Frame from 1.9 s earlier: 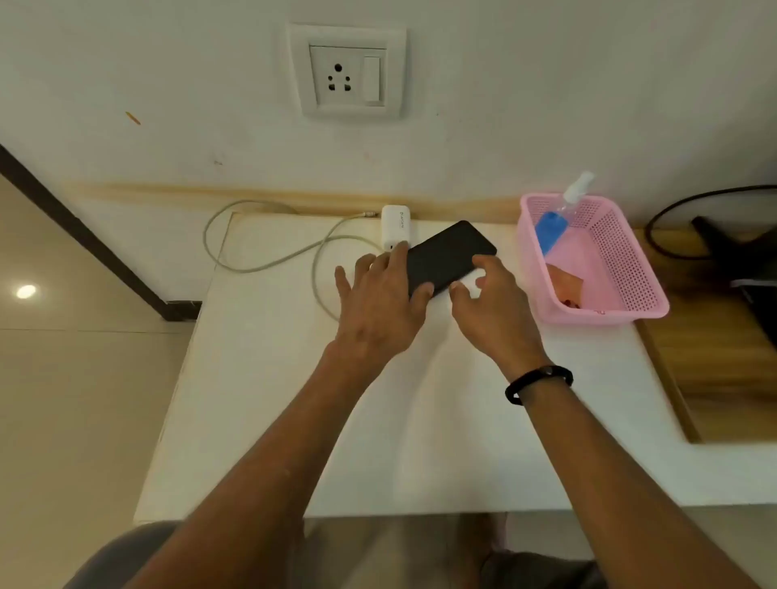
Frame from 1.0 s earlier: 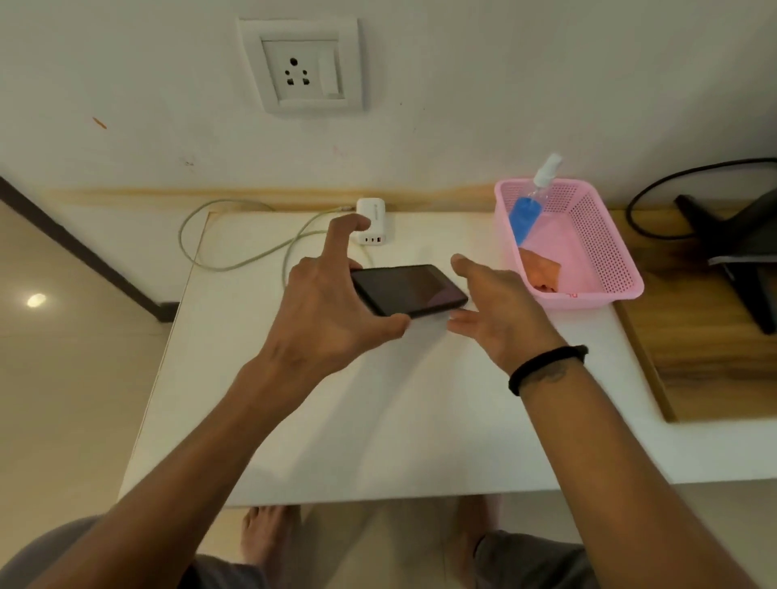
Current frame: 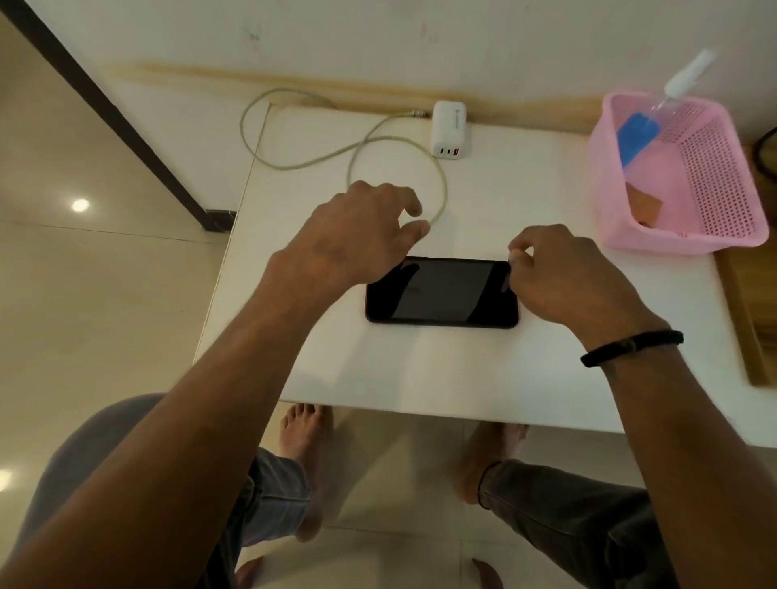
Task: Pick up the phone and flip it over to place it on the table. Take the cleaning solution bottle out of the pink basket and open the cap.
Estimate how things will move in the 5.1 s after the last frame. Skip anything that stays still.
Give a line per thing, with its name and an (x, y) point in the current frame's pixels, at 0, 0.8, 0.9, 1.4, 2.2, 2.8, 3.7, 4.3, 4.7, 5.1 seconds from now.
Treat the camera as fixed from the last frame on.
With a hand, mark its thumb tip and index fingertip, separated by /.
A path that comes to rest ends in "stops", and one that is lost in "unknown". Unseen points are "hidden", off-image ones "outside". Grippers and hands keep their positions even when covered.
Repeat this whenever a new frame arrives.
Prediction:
spray bottle of blue cleaner: (649, 123) (649, 123) (649, 123) (648, 122) (636, 133) (538, 194) (542, 192) (503, 241) (519, 256) (520, 231)
clear bottle cap: (701, 62) (701, 62) (701, 62) (696, 63) (765, 3) (577, 86) (584, 173) (604, 224) (589, 251) (578, 271)
left hand: (428, 221)/(417, 207) (614, 172)/(608, 155) (612, 170)/(603, 149) (580, 148)/(572, 119) (553, 95)/(557, 104) (559, 109)/(576, 130) (591, 175)/(563, 207) (567, 176)/(553, 218) (567, 194)/(556, 236) (554, 148)/(558, 175)
right hand: (521, 255)/(514, 257) (660, 134)/(671, 112) (639, 140)/(649, 110) (628, 128)/(637, 97) (624, 133)/(651, 90) (549, 179)/(587, 132) (600, 153)/(577, 158) (619, 170)/(615, 165) (557, 231)/(561, 195) (578, 183)/(592, 155)

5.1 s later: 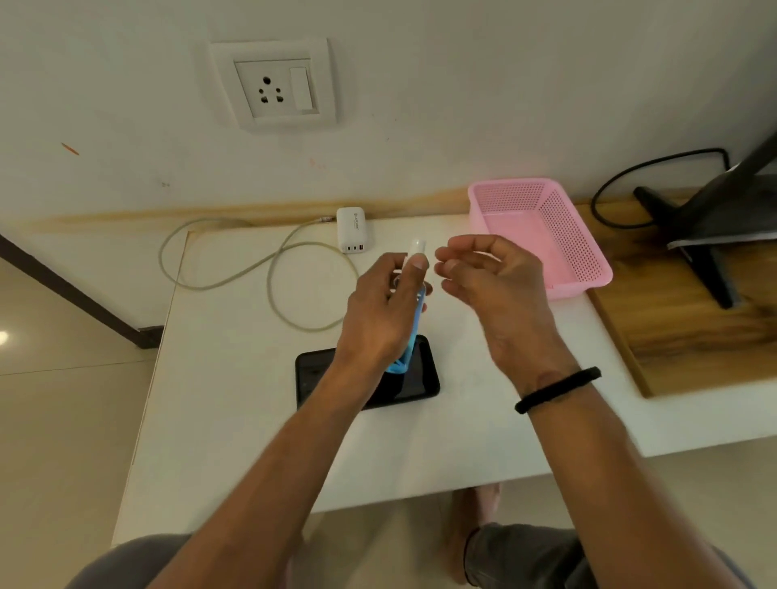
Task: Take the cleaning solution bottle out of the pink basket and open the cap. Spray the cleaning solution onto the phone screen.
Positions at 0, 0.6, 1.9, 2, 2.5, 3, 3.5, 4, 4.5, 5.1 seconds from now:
spray bottle of blue cleaner: (412, 316) (386, 294) (386, 289) (386, 292) (418, 339) (447, 332) (457, 349) (471, 398) (451, 408) (447, 415)
clear bottle cap: (469, 338) (472, 354) hidden hidden hidden hidden hidden hidden hidden hidden
left hand: (418, 250)/(430, 266) (390, 227)/(395, 238) (402, 242)/(379, 232) (403, 240)/(378, 235) (415, 247)/(409, 277) (441, 258)/(437, 275) (445, 290)/(432, 299) (330, 429)/(326, 342) (326, 424)/(320, 350) (343, 420)/(325, 353)
right hand: (449, 268)/(452, 246) (459, 389)/(459, 362) (424, 287)/(431, 265) (425, 260)/(428, 242) (430, 248)/(380, 293) (442, 231)/(413, 313) (429, 240)/(426, 336) (393, 323)/(438, 367) (374, 339)/(418, 370) (359, 341)/(408, 371)

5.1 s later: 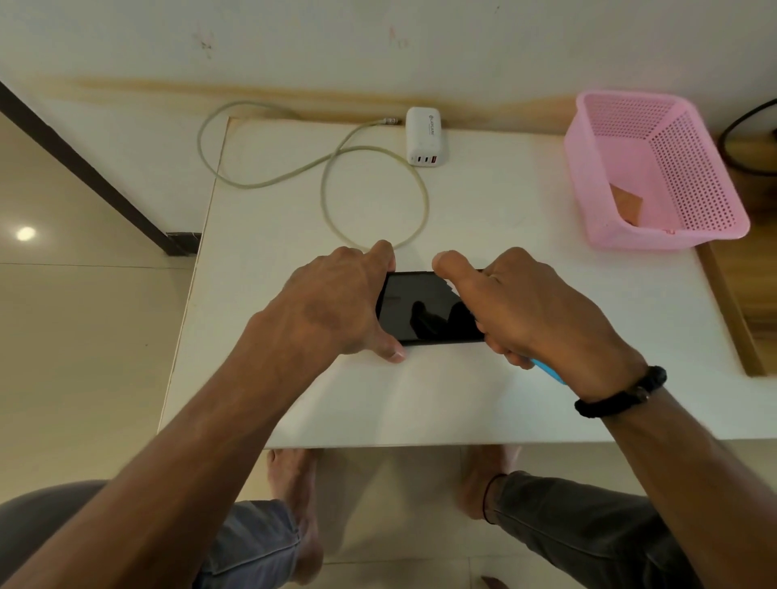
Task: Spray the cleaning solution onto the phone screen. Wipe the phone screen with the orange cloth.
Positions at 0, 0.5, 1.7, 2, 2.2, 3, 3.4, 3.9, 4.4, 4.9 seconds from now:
spray bottle of blue cleaner: (540, 364) (579, 343) (630, 192) (632, 197) (587, 198) (569, 189) stops
orange cloth: (626, 205) (626, 205) (626, 205) (626, 205) (626, 205) (626, 205) (633, 185) (698, 130) (467, 217) (524, 251)
left hand: (405, 354)/(387, 277) (404, 352)/(388, 273) (504, 200)/(497, 170) (531, 230)/(522, 189) (536, 231)/(522, 184) (518, 211)/(513, 199) (523, 193)/(523, 174) (590, 153)/(573, 141) (461, 211)/(473, 224) (426, 301)/(405, 236)
right hand: (443, 265)/(496, 309) (483, 236)/(534, 300) (651, 136)/(638, 136) (641, 149)/(658, 145) (585, 172)/(604, 157) (654, 178)/(635, 203) (636, 198)/(624, 221) outside/(714, 164) (494, 212)/(502, 200) (524, 250)/(552, 211)

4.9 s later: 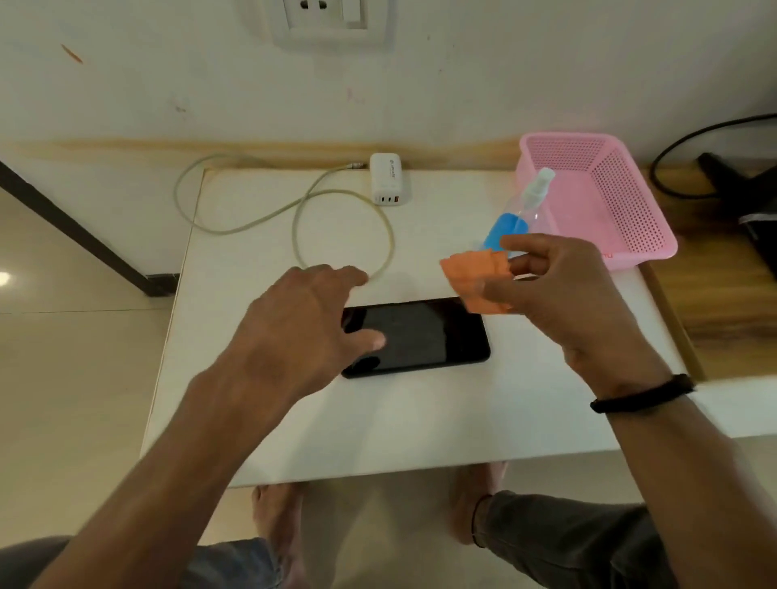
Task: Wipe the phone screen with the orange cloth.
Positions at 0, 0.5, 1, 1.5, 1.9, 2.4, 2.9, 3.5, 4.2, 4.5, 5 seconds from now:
black smartphone: (413, 336) (415, 333) (418, 332) (421, 333) (421, 333) (412, 335) (426, 335) (428, 335) (393, 340) (384, 351) (457, 314)
orange cloth: (477, 281) (490, 302) (478, 312) (480, 311) (468, 313) (426, 338) (470, 345) (466, 302) (390, 316) (367, 323) (359, 357)
left hand: (388, 333)/(368, 273) (351, 377)/(347, 314) (353, 374)/(346, 316) (358, 378)/(349, 323) (358, 380)/(346, 328) (353, 378)/(347, 326) (350, 372)/(355, 315) (357, 380)/(356, 317) (368, 386)/(348, 310) (368, 384)/(349, 308) (367, 377)/(345, 325)
right hand: (475, 281)/(500, 243) (482, 302)/(501, 301) (466, 296)/(477, 280) (474, 297)/(473, 307) (463, 302)/(460, 313) (425, 338)/(411, 340) (471, 344)/(471, 337) (461, 291)/(463, 297) (380, 302)/(387, 308) (361, 315)/(359, 322) (354, 368)/(347, 372)

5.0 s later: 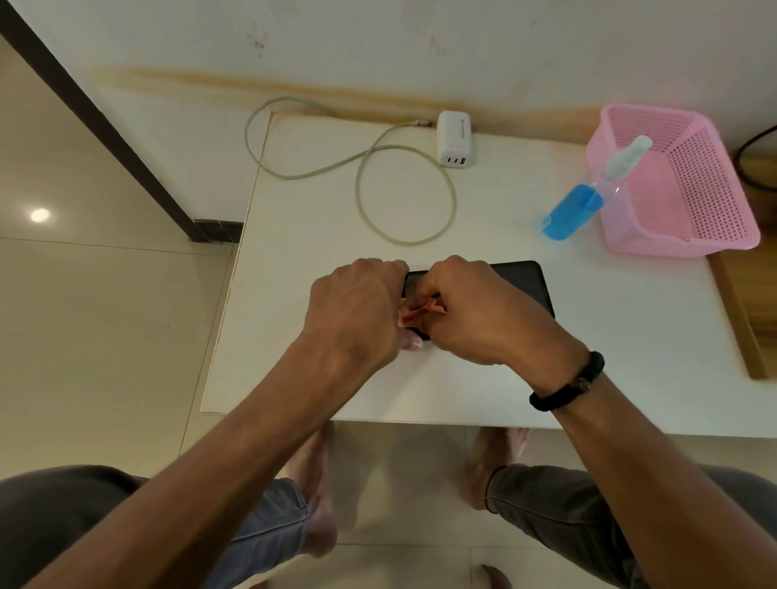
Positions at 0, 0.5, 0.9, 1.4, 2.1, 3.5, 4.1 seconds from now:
black smartphone: (510, 285) (491, 276) (515, 292) (521, 286) (448, 302) (480, 290) (452, 301)
orange cloth: (420, 312) (425, 320) (422, 303) (426, 290) (481, 317) (443, 329) (480, 298)
right hand: (415, 323)/(407, 326) (415, 322)/(419, 341) (427, 302)/(414, 303) (421, 284)/(413, 296) (473, 308)/(461, 304) (432, 330)/(420, 340) (487, 288)/(476, 285)

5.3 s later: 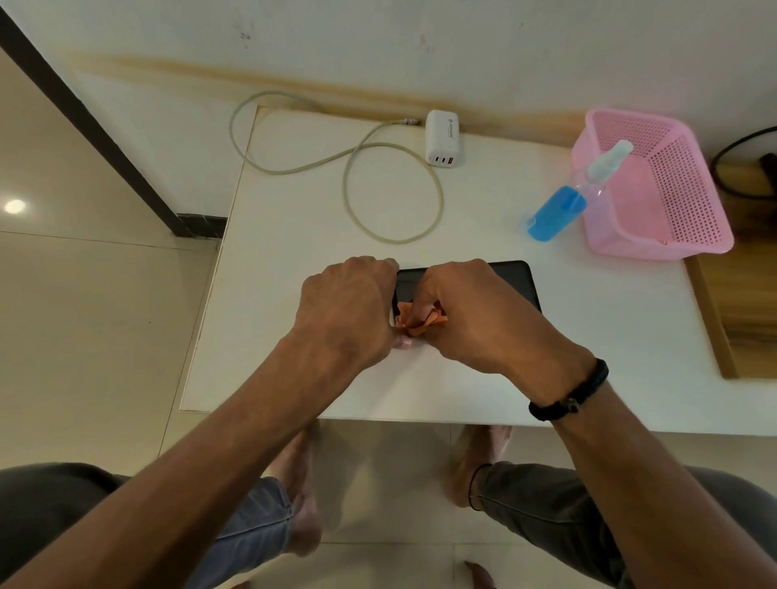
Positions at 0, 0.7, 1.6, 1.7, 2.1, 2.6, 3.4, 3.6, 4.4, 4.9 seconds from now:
black smartphone: (500, 279) (467, 297) (446, 300) (428, 296) (483, 294) (430, 303) (466, 300) (465, 299) (510, 280) (467, 301)
orange cloth: (418, 319) (510, 290) (469, 305) (442, 307) (394, 312) (430, 275) (525, 286) (532, 306) (417, 317) (512, 230)
left hand: (416, 334)/(392, 273) (413, 330)/(393, 269) (415, 335)/(396, 272) (415, 336)/(397, 273) (397, 319)/(396, 272) (418, 336)/(397, 272) (414, 331)/(395, 269) (415, 331)/(394, 269) (414, 335)/(393, 275) (420, 336)/(392, 270)
right hand: (415, 327)/(397, 326) (501, 291)/(503, 278) (459, 297)/(477, 310) (436, 306)/(446, 319) (390, 314)/(383, 310) (445, 278)/(436, 274) (522, 278)/(526, 274) (523, 303)/(533, 297) (406, 310)/(399, 305) (532, 198)/(510, 210)

